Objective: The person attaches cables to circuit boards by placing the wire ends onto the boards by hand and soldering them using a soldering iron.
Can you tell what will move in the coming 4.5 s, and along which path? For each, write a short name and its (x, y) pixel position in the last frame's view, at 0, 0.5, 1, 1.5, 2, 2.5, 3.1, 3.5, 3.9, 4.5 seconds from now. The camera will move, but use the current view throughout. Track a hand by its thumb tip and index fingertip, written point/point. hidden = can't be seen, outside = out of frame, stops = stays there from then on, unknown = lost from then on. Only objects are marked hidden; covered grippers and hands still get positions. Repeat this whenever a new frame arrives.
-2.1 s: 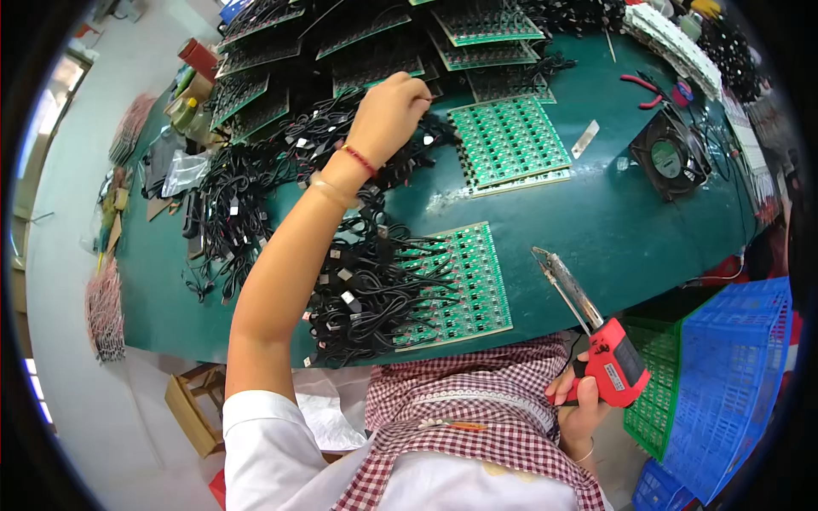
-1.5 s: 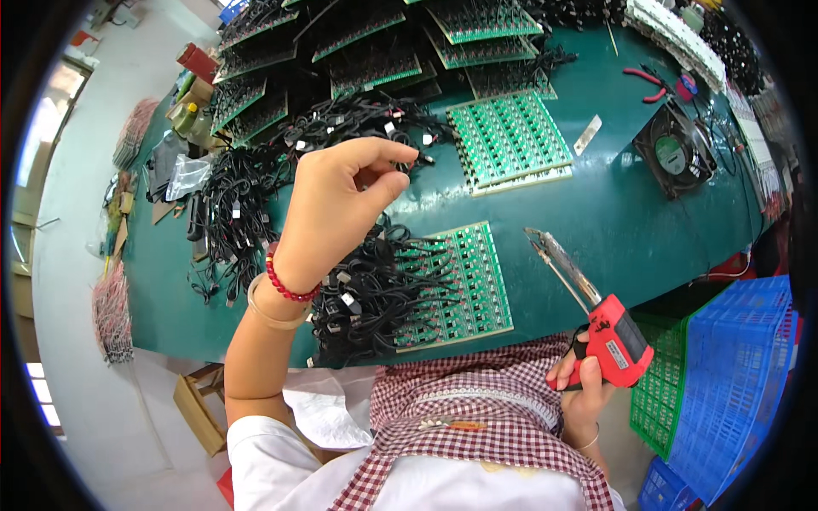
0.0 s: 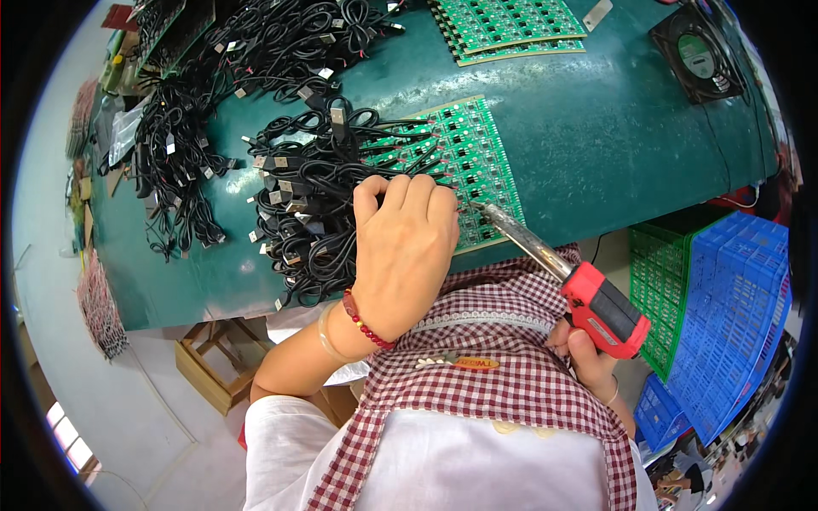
red soldering gun: (583, 286) (588, 288) (583, 292) (585, 296) (606, 292) (624, 282) (639, 258) (645, 263) (644, 251) (655, 261)
coiled black USB cable: (380, 195) (381, 195) (383, 175) (389, 173) (393, 178) hidden hidden hidden hidden hidden
coiled black USB cable: hidden hidden hidden hidden hidden (366, 18) (374, 19) (321, 56) (310, 163) (335, 111)
left hand: (445, 212)/(445, 210) (440, 211)/(443, 209) (446, 210)/(447, 207) (449, 211)/(449, 210) (451, 214)/(450, 211) (340, 6)/outside outside outside (289, 191)/(274, 170) (383, 187)/(381, 180)
right hand: (570, 334)/(559, 329) (572, 338)/(570, 304) (567, 343)/(562, 317) (568, 344)/(557, 342) (586, 339)/(569, 335) (610, 330)/(600, 294) (622, 309)/(611, 275) (630, 309)/(618, 278) (632, 297)/(617, 268) (635, 311)/(624, 276)

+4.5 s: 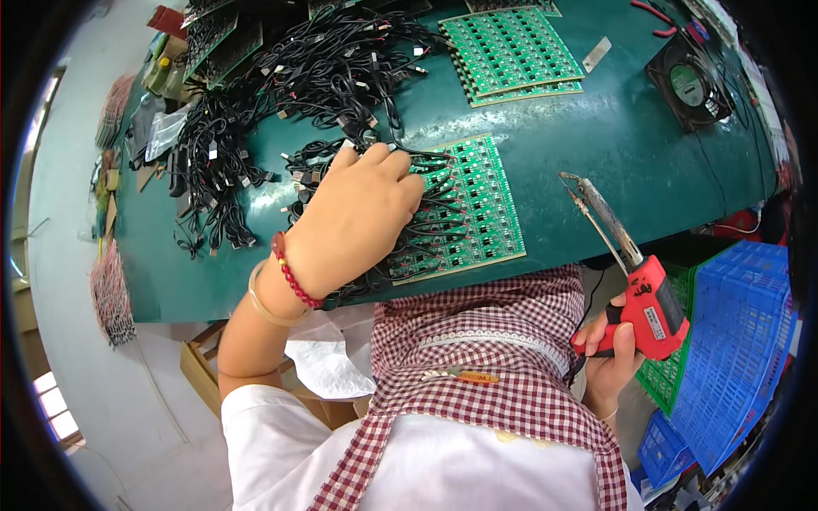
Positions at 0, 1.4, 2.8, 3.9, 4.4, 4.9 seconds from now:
red soldering gun: (645, 281) (578, 319) (575, 317) (585, 324) (582, 326) (577, 327)
coiled black USB cable: (367, 142) (390, 238) (391, 232) (387, 222) (400, 197) (414, 175)
left hand: (403, 210)/(402, 203) (457, 253)/(458, 248) (459, 255)/(464, 246) (458, 255)/(460, 242) (459, 252)/(463, 245) (463, 246)/(464, 242)
right hand: (626, 327)/(617, 297) (561, 363)/(556, 360) (559, 363)/(557, 357) (568, 369)/(561, 364) (565, 368)/(558, 366) (559, 373)/(556, 364)

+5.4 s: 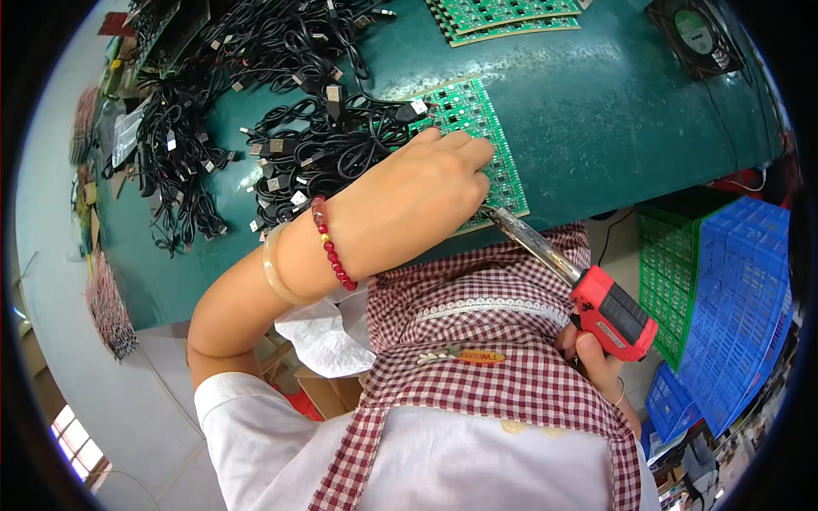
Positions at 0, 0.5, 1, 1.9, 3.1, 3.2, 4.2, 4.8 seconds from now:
red soldering gun: (591, 289) (584, 286) (600, 286) (655, 249) (648, 230) (648, 229) (634, 265) (594, 285)
coiled black USB cable: hidden hidden hidden hidden outside outside (371, 160) (374, 159)
left hand: (460, 201)/(452, 202) (462, 200)/(453, 198) (462, 200)/(453, 198) (388, 120)/(406, 99) outside outside (448, 217)/(453, 206) (438, 229)/(453, 215)
right hand: (574, 339)/(570, 331) (567, 338)/(563, 328) (585, 335)/(573, 313) (639, 296)/(626, 265) (638, 276)/(626, 248) (637, 275)/(625, 246) (623, 316)/(610, 284) (579, 336)/(573, 323)

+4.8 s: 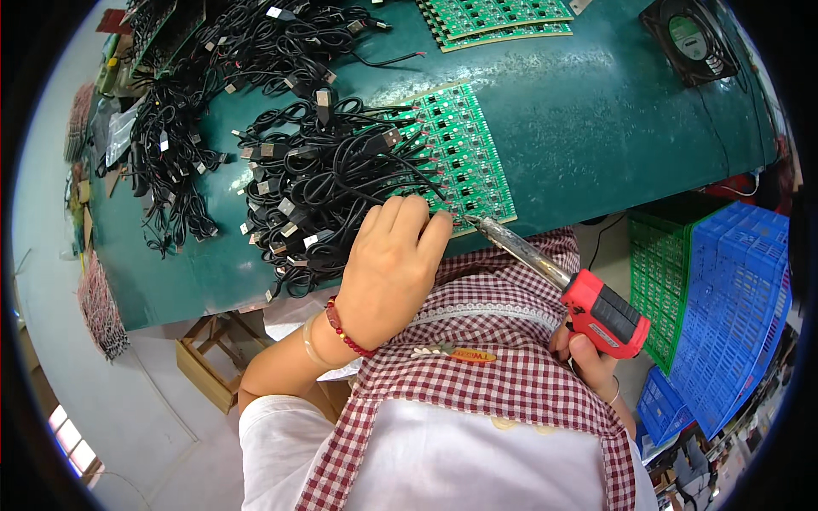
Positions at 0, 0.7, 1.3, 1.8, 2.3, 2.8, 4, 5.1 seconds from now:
coiled black USB cable: (364, 165) (365, 162) (363, 162) (365, 161) (363, 161) (362, 161) (364, 152) (369, 138)
left hand: (428, 235)/(442, 222) (433, 238)/(445, 221) (438, 226)/(439, 222) (437, 227)/(436, 225) (438, 225)/(438, 222) (442, 227)/(441, 223) (426, 215)/(432, 203) (441, 215)/(443, 207)

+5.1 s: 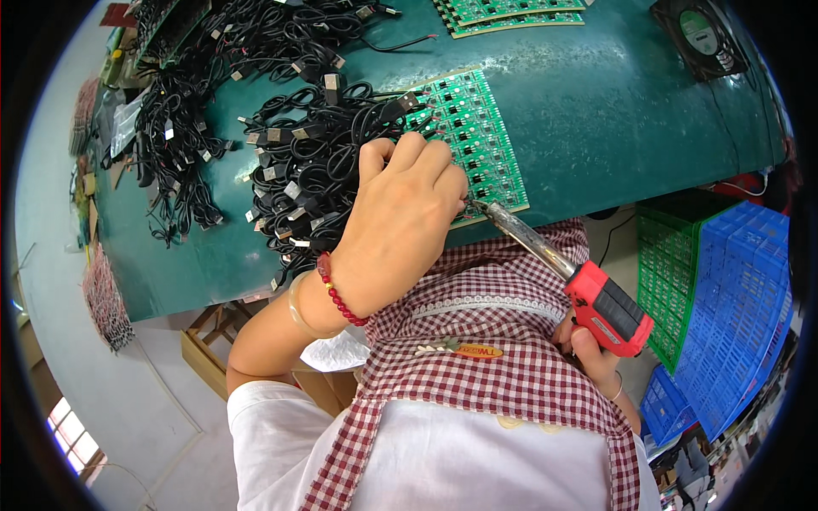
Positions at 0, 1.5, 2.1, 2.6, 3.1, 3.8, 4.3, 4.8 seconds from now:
red soldering gun: (585, 284) (601, 283) hidden hidden (770, 215) (773, 208) (751, 181) (733, 168)
coiled black USB cable: (378, 123) hidden (392, 136) (341, 165) (339, 195) (339, 195) hidden hidden
coiled black USB cable: hidden hidden hidden hidden outside (261, 5) (397, 72) (426, 78)
right hand: (565, 335)/(562, 330) (579, 334)/(571, 313) (783, 221)/(779, 199) (768, 141)/(761, 141) (758, 237)/(750, 214) (758, 237)/(749, 207) (738, 224)/(721, 190) (723, 215)/(701, 183)

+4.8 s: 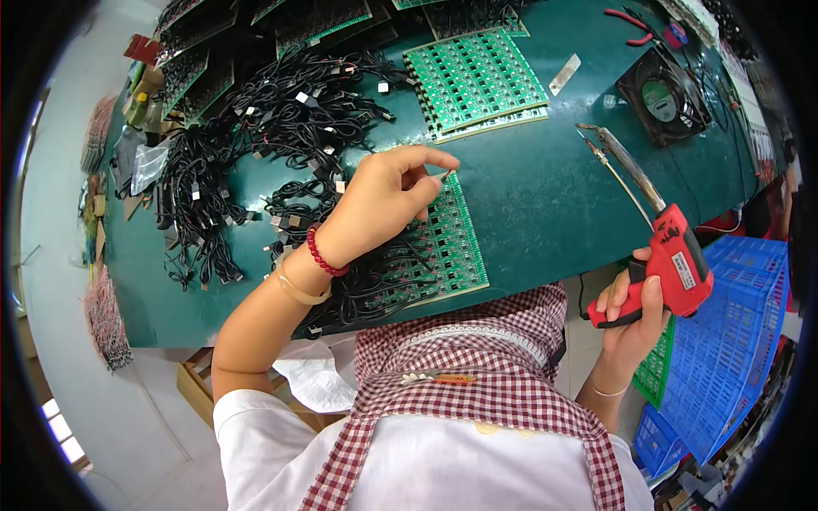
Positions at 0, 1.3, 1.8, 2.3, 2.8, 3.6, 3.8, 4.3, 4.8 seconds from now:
red soldering gun: (671, 231) (638, 223) (549, 222) (540, 231) (553, 232) (541, 254) (547, 254) (554, 251) (586, 233)
coiled black USB cable: (412, 181) (422, 199) (413, 233) (414, 244) (414, 244) (408, 249) (409, 249) (409, 251) (385, 232)
left hand: (435, 186)/(452, 174) (427, 187)/(440, 175) (428, 184)/(424, 179) (428, 182)/(422, 179) (426, 182)/(421, 179) (433, 182)/(429, 179) (433, 184)/(430, 181) (433, 184)/(430, 181) (404, 151)/(412, 142)
right hand: (658, 275)/(641, 249) (630, 267)/(612, 246) (549, 273)/(544, 259) (540, 279)/(536, 280) (548, 283)/(547, 259) (533, 300)/(531, 291) (535, 302)/(534, 285) (539, 301)/(541, 274) (568, 282)/(567, 257)

